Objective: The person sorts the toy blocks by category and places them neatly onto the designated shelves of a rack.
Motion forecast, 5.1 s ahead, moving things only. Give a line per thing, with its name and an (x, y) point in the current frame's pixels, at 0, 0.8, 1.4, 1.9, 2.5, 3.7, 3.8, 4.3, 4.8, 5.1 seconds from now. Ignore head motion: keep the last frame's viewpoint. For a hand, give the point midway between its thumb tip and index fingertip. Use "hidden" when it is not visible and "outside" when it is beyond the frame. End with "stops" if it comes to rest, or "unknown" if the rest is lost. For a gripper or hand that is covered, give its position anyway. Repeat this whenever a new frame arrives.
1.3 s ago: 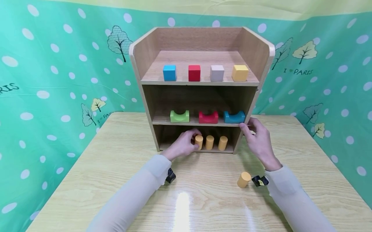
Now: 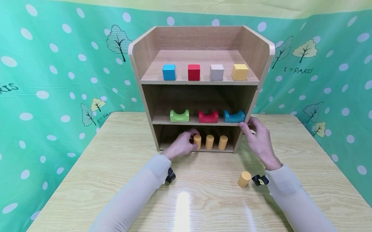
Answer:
left hand: (196, 141) (191, 142) (190, 146) (199, 151) (214, 159) (236, 171) (238, 172) (244, 177) (247, 179) (247, 179)

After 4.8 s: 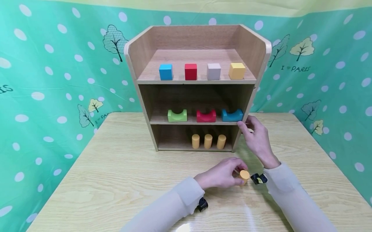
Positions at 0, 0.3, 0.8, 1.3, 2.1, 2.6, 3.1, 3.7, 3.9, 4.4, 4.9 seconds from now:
orange cylinder block: (244, 178) (243, 177) (243, 177) (242, 177) (242, 177) (238, 176) (229, 171) (216, 166) (211, 165) (201, 161) (191, 158)
left hand: (245, 178) (245, 178) (244, 178) (243, 179) (243, 179) (239, 178) (230, 173) (217, 168) (211, 166) (201, 163) (190, 158)

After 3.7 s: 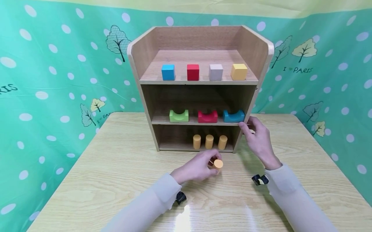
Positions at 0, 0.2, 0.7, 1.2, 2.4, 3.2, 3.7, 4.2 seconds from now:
orange cylinder block: (217, 166) (212, 165) (202, 161) (192, 158) (184, 142) stops
left hand: (218, 169) (212, 167) (202, 163) (192, 158) (182, 140) (184, 140) (183, 140) (180, 141)

